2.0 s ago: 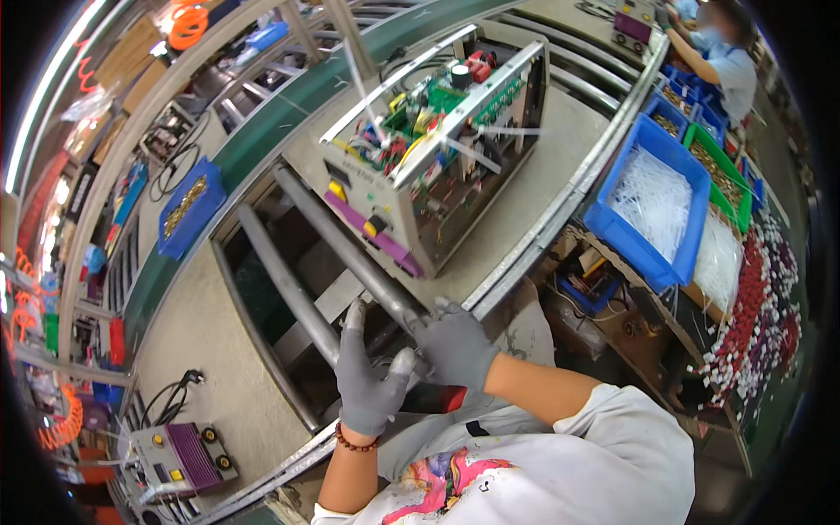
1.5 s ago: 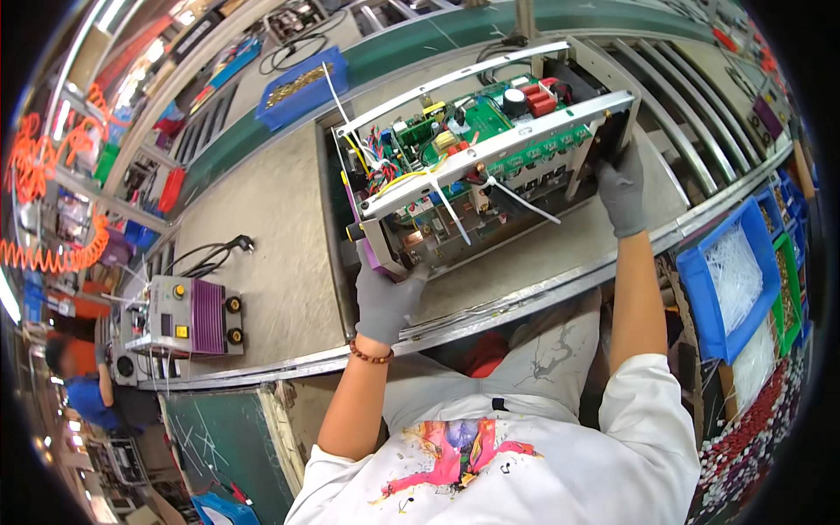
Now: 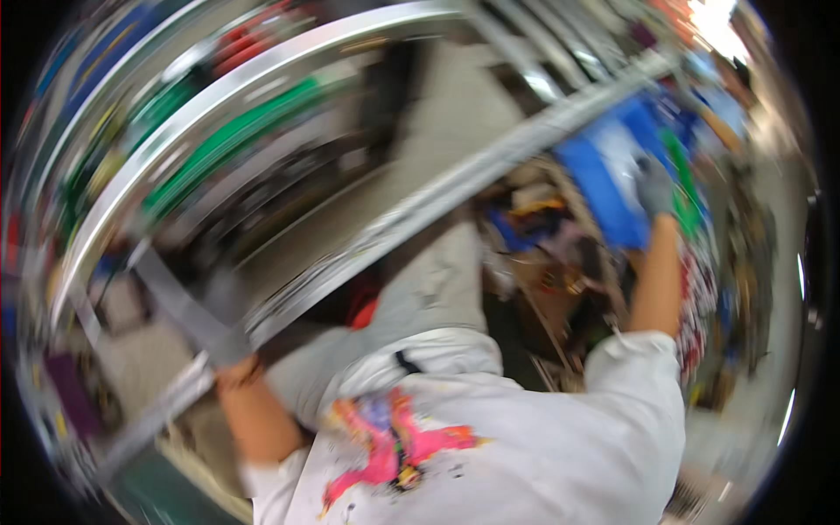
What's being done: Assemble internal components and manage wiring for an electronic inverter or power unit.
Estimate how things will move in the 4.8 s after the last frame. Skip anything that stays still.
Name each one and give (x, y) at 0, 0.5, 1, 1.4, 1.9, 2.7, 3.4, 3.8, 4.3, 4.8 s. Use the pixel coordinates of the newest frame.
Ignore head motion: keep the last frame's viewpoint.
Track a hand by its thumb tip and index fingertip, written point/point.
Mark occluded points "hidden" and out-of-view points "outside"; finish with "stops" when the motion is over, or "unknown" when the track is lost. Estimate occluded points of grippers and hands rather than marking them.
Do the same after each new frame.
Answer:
white cable tie: hidden hidden (707, 243) (450, 222) (318, 302) (290, 199) (304, 197) (306, 186) (301, 191) (300, 223)
left hand: (202, 248)/(162, 219) (199, 248)/(133, 242) (204, 238)/(140, 231) (400, 327)/(358, 239) (341, 324)/(335, 292) (276, 229)/(162, 290) (261, 227)/(169, 271) (257, 231)/(167, 267) (260, 226)/(170, 258) (253, 295)/(197, 291)
right hand: (637, 169)/(641, 158) (675, 244)/(673, 245) (703, 248)/(703, 250) (496, 281)/(479, 279) (349, 349)/(330, 313) (353, 197)/(343, 166) (269, 200)/(300, 184) (268, 196)/(299, 165) (265, 195)/(291, 165) (269, 225)/(276, 200)

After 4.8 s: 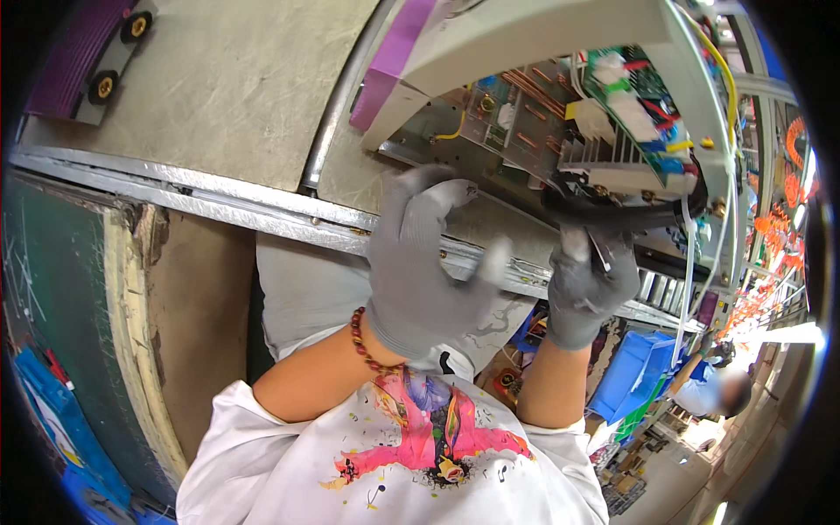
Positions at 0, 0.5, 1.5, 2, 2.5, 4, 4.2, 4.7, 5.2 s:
white cable tie: (595, 249) (547, 190) (537, 190) (542, 185) (542, 193) (531, 204) (540, 195) hidden hidden
left hand: (502, 238)/(458, 165) (493, 195)/(503, 180) (515, 199)/(512, 194) (523, 205)/(518, 209) (534, 225)/(532, 229) (533, 176)/(529, 177) (524, 190)/(505, 183) (513, 199)/(495, 208) (477, 201)/(470, 180)
right hand: (568, 216)/(587, 210) (545, 229)/(558, 225) (523, 233)/(539, 228) (528, 242)/(542, 235) (541, 247)/(554, 237) (445, 280)/(447, 276) (511, 275)/(512, 276) (514, 196)/(530, 181) (480, 206)/(490, 200)

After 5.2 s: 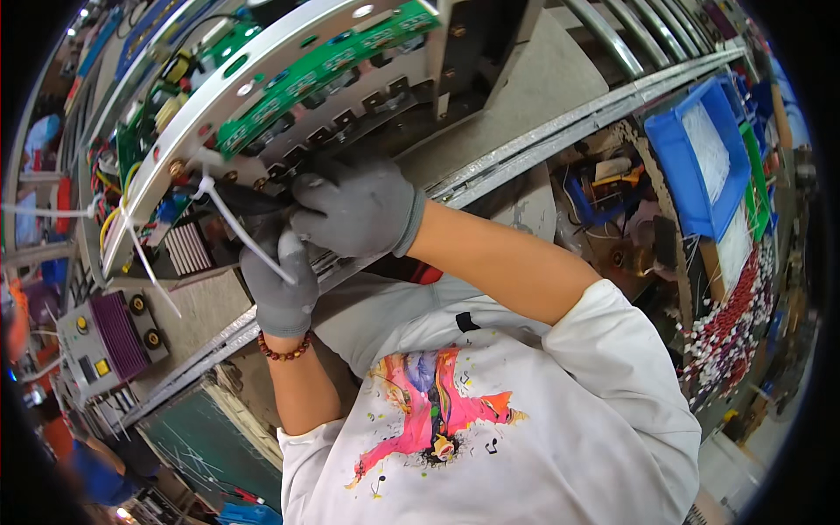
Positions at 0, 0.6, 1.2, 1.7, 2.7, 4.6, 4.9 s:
white cable tie: hidden hidden hidden (729, 175) hidden (442, 126) (427, 120)
left hand: (294, 229)/(301, 211) (407, 283)/(393, 257) (452, 173)/(421, 125) (449, 162)/(411, 147) (423, 129)/(420, 112) (419, 177)/(425, 179) (428, 160)/(437, 138)
right hand: (306, 224)/(307, 215) (736, 155)/(742, 142) (708, 130)/(708, 130) (772, 161)/(770, 161) (454, 107)/(450, 108) (466, 128)/(461, 116) (462, 133)/(455, 116)

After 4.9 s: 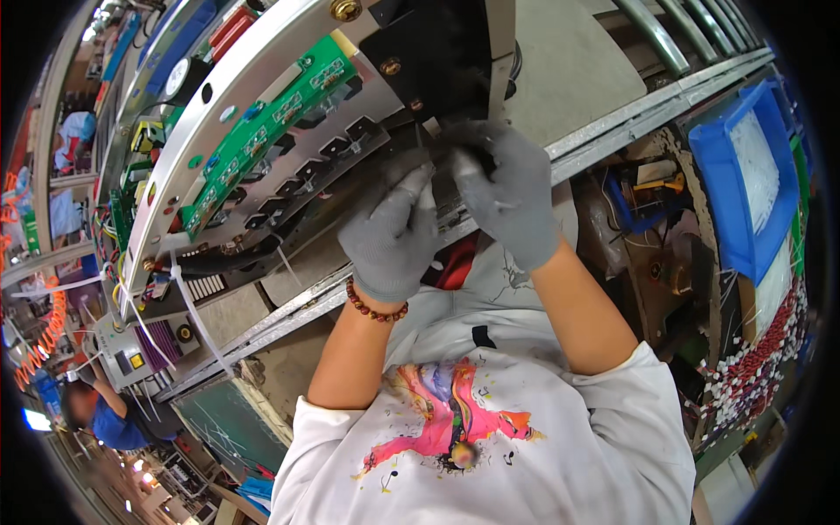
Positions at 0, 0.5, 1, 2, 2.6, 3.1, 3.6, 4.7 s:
open inverter chassis with purple trim: (282, 138) (282, 138) (282, 138) (282, 138) (282, 138) (282, 138) (282, 138) (283, 161)
white cable tie: (423, 142) (445, 139) (447, 152) (432, 162) (446, 154) hidden hidden (436, 179)
left hand: (426, 186)/(432, 163) (433, 170)/(444, 155) (423, 159)/(432, 146) (409, 159)/(414, 142) (435, 174)/(442, 164) (447, 169)/(429, 157) (273, 235)/(219, 237) (231, 215)/(202, 210)
right hand: (464, 153)/(456, 134) (473, 156)/(467, 140) (483, 156)/(465, 139) (440, 163)/(436, 138) (454, 183)/(462, 175) (459, 201)/(470, 183) (469, 156)/(474, 141) (577, 89)/(551, 72)

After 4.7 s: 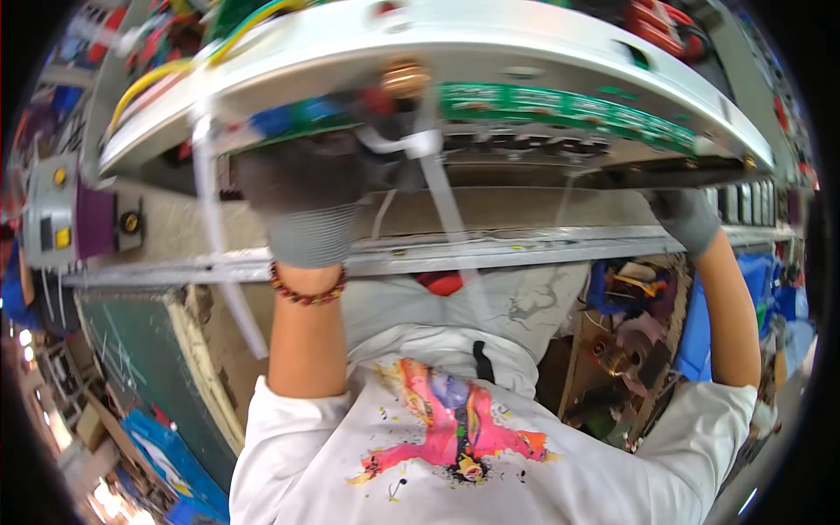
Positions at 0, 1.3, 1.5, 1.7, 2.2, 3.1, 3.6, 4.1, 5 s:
open inverter chassis with purple trim: (440, 92) (413, 103) (424, 93) (448, 96) (439, 84) (460, 64) (465, 44) (471, 33) (435, 48)
left hand: (337, 105)/(292, 73) (274, 127)/(239, 102) (219, 135)/(237, 96) (214, 131)/(228, 90) (278, 130)/(242, 130) (310, 141)/(277, 120) (213, 298)/(182, 251) (257, 33)/(287, 29) (537, 358)/(525, 329)
right hand: (646, 191)/(638, 168) (638, 192)/(626, 169) (631, 188)/(617, 168) (629, 186)/(626, 174) (544, 194)/(549, 187) (533, 217)/(539, 208) (683, 269)/(689, 236) (638, 132)/(641, 111) (701, 420)/(696, 423)

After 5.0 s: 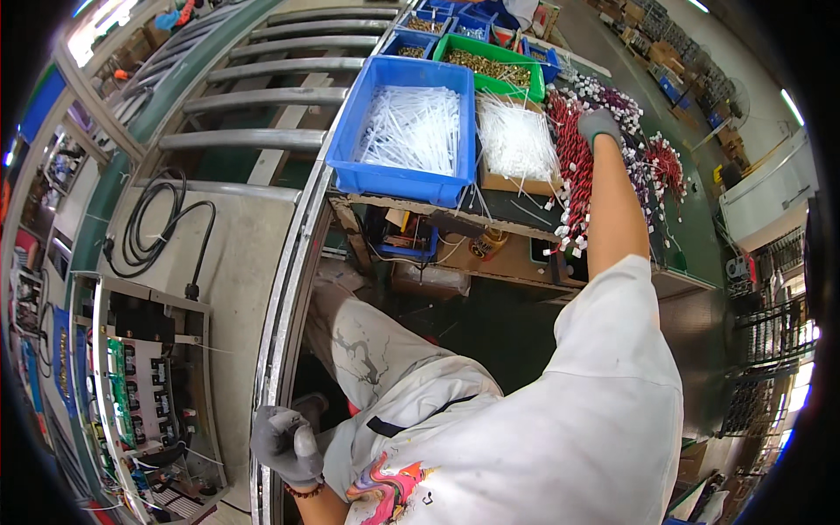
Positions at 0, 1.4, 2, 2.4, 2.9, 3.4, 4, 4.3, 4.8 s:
red and black twisted wire: hidden (226, 388) (221, 491) (238, 504) (244, 501) (243, 520) (253, 504) (244, 506) outside
red, blue and black twisted wire: hidden (571, 137) (298, 496) (274, 478) (262, 477) (252, 488) (238, 465) (253, 478) (206, 470)
left hand: (304, 427)/(297, 420) (256, 412)/(285, 408) (259, 502)/(246, 479) (256, 478)/(247, 477) (268, 489)/(262, 477) (263, 504)/(250, 498) (283, 489)/(262, 471) (263, 500)/(268, 486) (220, 522)/outside
right hand: (579, 114)/(587, 118) (534, 172)/(529, 181) (334, 491)/(344, 489) (300, 471)/(288, 467) (257, 476)/(243, 475) (263, 493)/(236, 492) (173, 406)/(164, 421) (266, 506)/(228, 492) (178, 464)/(168, 460)

